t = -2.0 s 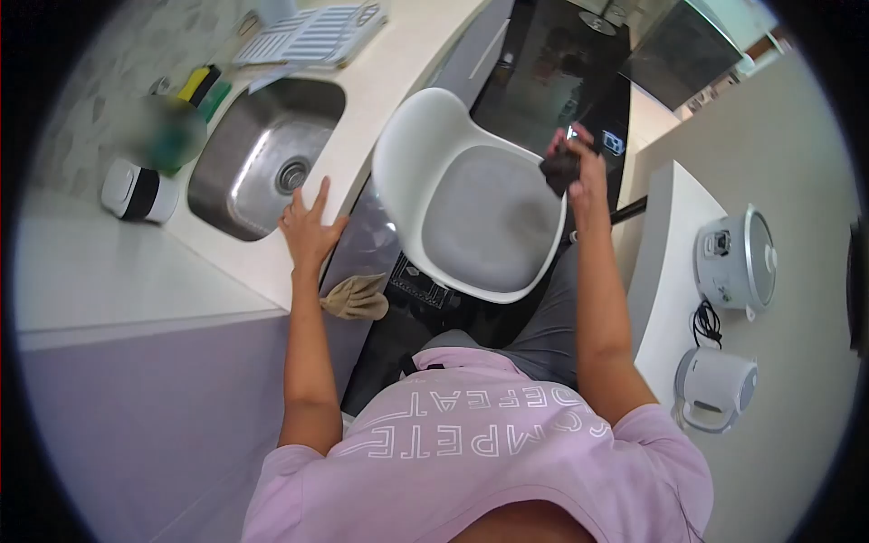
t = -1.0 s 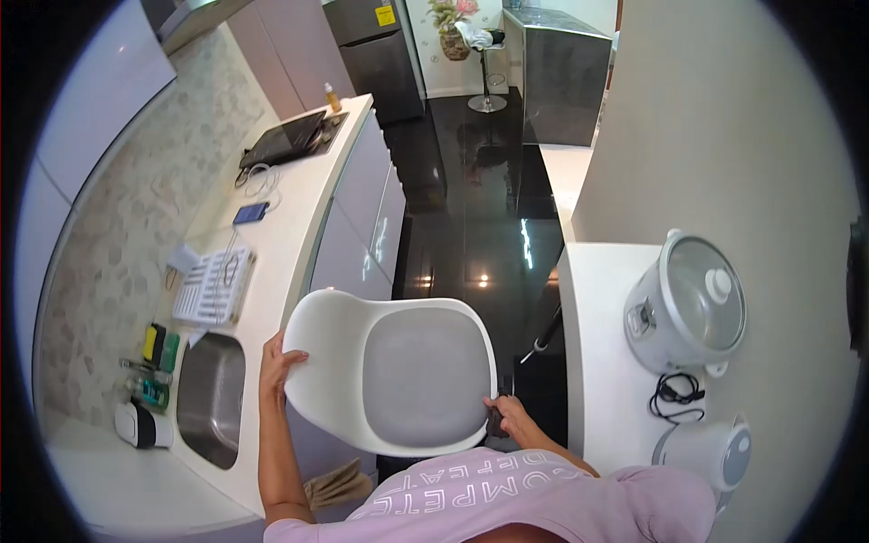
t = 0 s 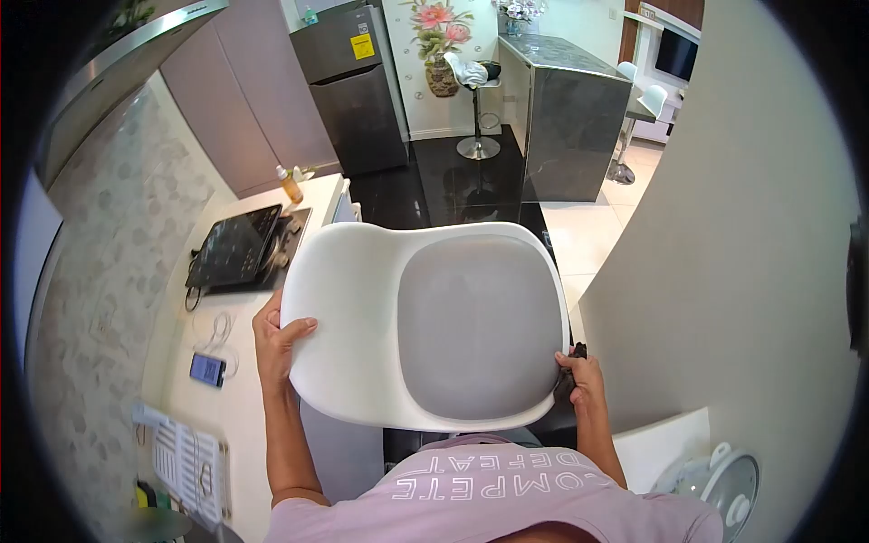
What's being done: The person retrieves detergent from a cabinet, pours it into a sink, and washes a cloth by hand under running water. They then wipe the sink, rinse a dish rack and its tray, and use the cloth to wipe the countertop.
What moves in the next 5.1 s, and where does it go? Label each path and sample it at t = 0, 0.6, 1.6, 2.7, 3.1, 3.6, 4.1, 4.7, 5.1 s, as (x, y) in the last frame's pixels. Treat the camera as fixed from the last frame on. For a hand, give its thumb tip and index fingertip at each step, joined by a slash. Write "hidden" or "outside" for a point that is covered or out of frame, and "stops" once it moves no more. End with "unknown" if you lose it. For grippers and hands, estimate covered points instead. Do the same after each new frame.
white bar stool with grey seat: (434, 327) (454, 163) (455, 88) (476, 98) (480, 96) stops
dark brown cloth: (569, 375) (547, 214) (508, 108) (517, 118) (519, 111) (520, 109) (456, 94) (415, 155) (448, 242)
left hand: (313, 322)/(310, 289) (396, 119)/(395, 110) (423, 58)/(422, 56) (454, 65)/(453, 64) (458, 65)/(458, 63) (453, 61)/(444, 57) (448, 88)/(440, 95) (414, 147)/(405, 158) (445, 229)/(442, 248)
right hand: (558, 355)/(562, 348) (536, 195)/(541, 197) (501, 99)/(502, 100) (517, 111)/(517, 113) (516, 105)/(515, 106) (517, 102)/(519, 103) (445, 84)/(444, 88) (394, 131)/(394, 140) (350, 226)/(354, 236)

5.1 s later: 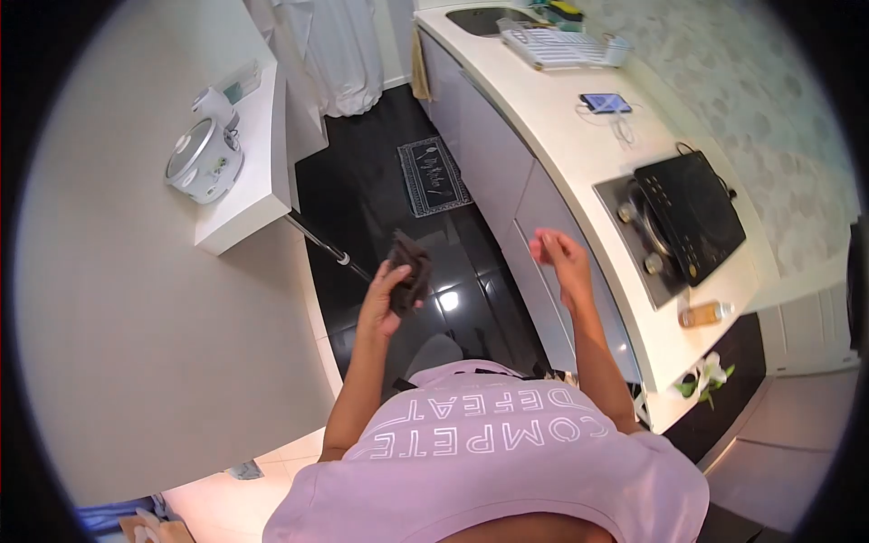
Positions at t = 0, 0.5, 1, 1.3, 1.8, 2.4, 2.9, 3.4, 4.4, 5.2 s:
dark brown cloth: (409, 271) (349, 171) (341, 158) (349, 143) (436, 64) (494, 57) stops
grey cabinet door: (494, 166) (494, 166) (494, 166) (494, 166) (487, 162) (464, 162) (453, 203) (451, 241) (453, 206) (458, 85)
red detergent bag: hidden hidden hidden hidden hidden hidden hidden (518, 176) (485, 175) (423, 15)
left hand: (408, 269)/(410, 254) (336, 123)/(338, 122) (331, 104)/(332, 106) (345, 91)/(345, 92) (419, 12)/(427, 14) (471, 9)/(478, 3) (471, 145)/(481, 146) (517, 170)/(528, 164) (474, 174)/(474, 174) (411, 13)/(414, 13)
right hand: (548, 234)/(538, 234) (529, 96)/(536, 97) (520, 88)/(528, 95) (482, 75)/(484, 76) (448, 74)/(463, 65) (419, 79)/(419, 82) (382, 138)/(385, 142) (369, 182)/(352, 184) (367, 155)/(360, 164) (441, 54)/(456, 59)

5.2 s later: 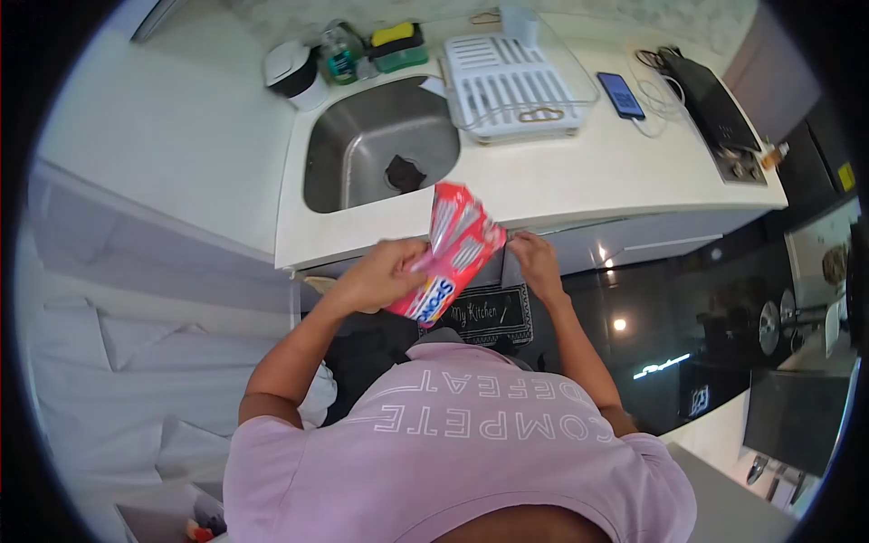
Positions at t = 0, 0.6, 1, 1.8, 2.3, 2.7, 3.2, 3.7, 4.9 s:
grey cabinet door: (559, 252) (487, 228) hidden hidden hidden hidden hidden hidden hidden
red detergent bag: (449, 254) (337, 124) (356, 110) (362, 95) (354, 94) (352, 97) (386, 88) (412, 78) (380, 63)
left hand: (426, 280)/(418, 272) (312, 142)/(338, 126) (349, 119)/(352, 116) (367, 104)/(367, 105) (361, 107)/(362, 100) (366, 110)/(367, 103) (383, 94)/(385, 90) (420, 32)/(418, 21) (365, 141)/(367, 139)
right hand: (501, 255)/(511, 234) (405, 159)/(419, 139) (409, 139)/(428, 123) (402, 115)/(420, 101) (401, 112)/(415, 100) (396, 117)/(408, 101) (424, 124)/(446, 114) (478, 143)/(469, 139) (364, 74)/(356, 59)

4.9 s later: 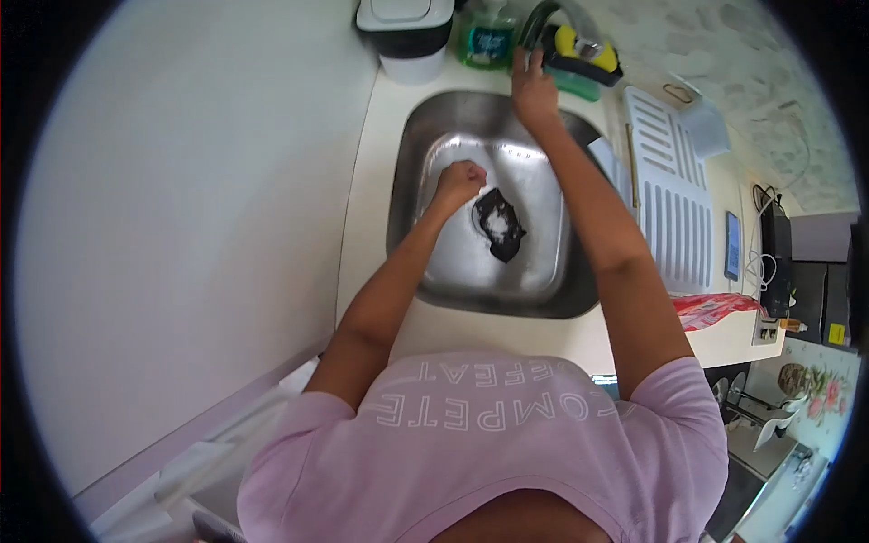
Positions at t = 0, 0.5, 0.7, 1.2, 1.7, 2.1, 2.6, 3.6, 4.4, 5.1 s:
dark brown cloth: (500, 224) (507, 228) (508, 212) (517, 165) (501, 182) (500, 190) (513, 173) (495, 209) (489, 192) (500, 188)
left hand: (485, 178)/(484, 173) (498, 227)/(509, 207) (504, 204)/(506, 188) (521, 148)/(520, 141) (504, 151)/(507, 153) (493, 152)/(502, 159) (503, 179)/(503, 169) (495, 163)/(500, 168) (484, 159)/(487, 162) (501, 164)/(502, 172)
right hand: (522, 81)/(523, 52) (529, 75)/(520, 47) (527, 73)/(519, 46) (524, 124)/(550, 109) (516, 143)/(518, 146) (502, 144)/(502, 154) (536, 139)/(536, 145) (507, 160)/(504, 161) (490, 163)/(491, 162) (519, 153)/(524, 148)

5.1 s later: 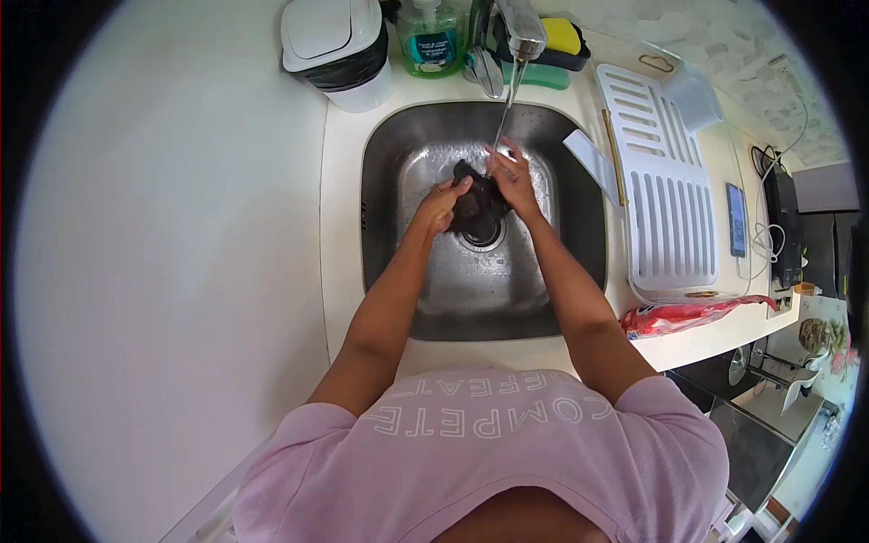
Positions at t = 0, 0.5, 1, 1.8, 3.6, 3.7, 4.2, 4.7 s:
dark brown cloth: (477, 201) (456, 216) (479, 215) (461, 211) (476, 225) (471, 225) (472, 191) (468, 198)
left hand: (472, 177)/(476, 183) (452, 182)/(461, 184) (473, 180)/(485, 184) (458, 178)/(466, 180) (460, 182)/(469, 191) (460, 181)/(471, 188) (457, 183)/(457, 186) (442, 179)/(447, 181)
right hand: (489, 162)/(495, 154) (439, 188)/(439, 188) (483, 179)/(483, 176) (449, 180)/(450, 177) (467, 170)/(470, 173) (462, 179)/(463, 180) (489, 188)/(491, 168) (425, 204)/(433, 189)

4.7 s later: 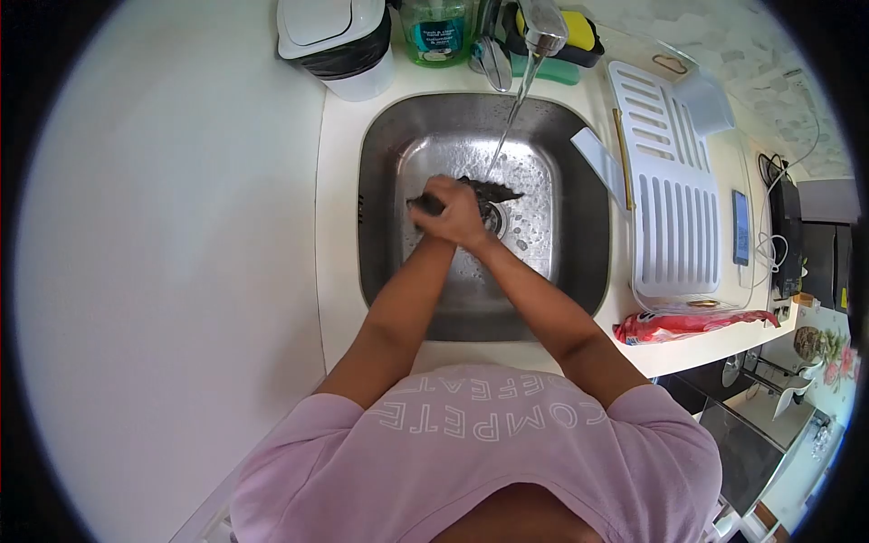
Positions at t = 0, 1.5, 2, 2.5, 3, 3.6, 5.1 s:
dark brown cloth: (470, 194) (464, 193) (481, 198) (486, 219) (494, 184) (441, 292) (474, 183)
left hand: (443, 173)/(448, 175) (476, 177)/(481, 181) (471, 177)/(473, 175) (475, 178)/(486, 182) (470, 154)/(477, 161) (447, 158)/(451, 155) (481, 186)/(477, 191)
right hand: (425, 199)/(434, 183) (461, 177)/(464, 181) (490, 217)/(486, 178) (465, 177)/(474, 184) (532, 151)/(537, 165) (453, 288)/(442, 282) (468, 159)/(468, 173)

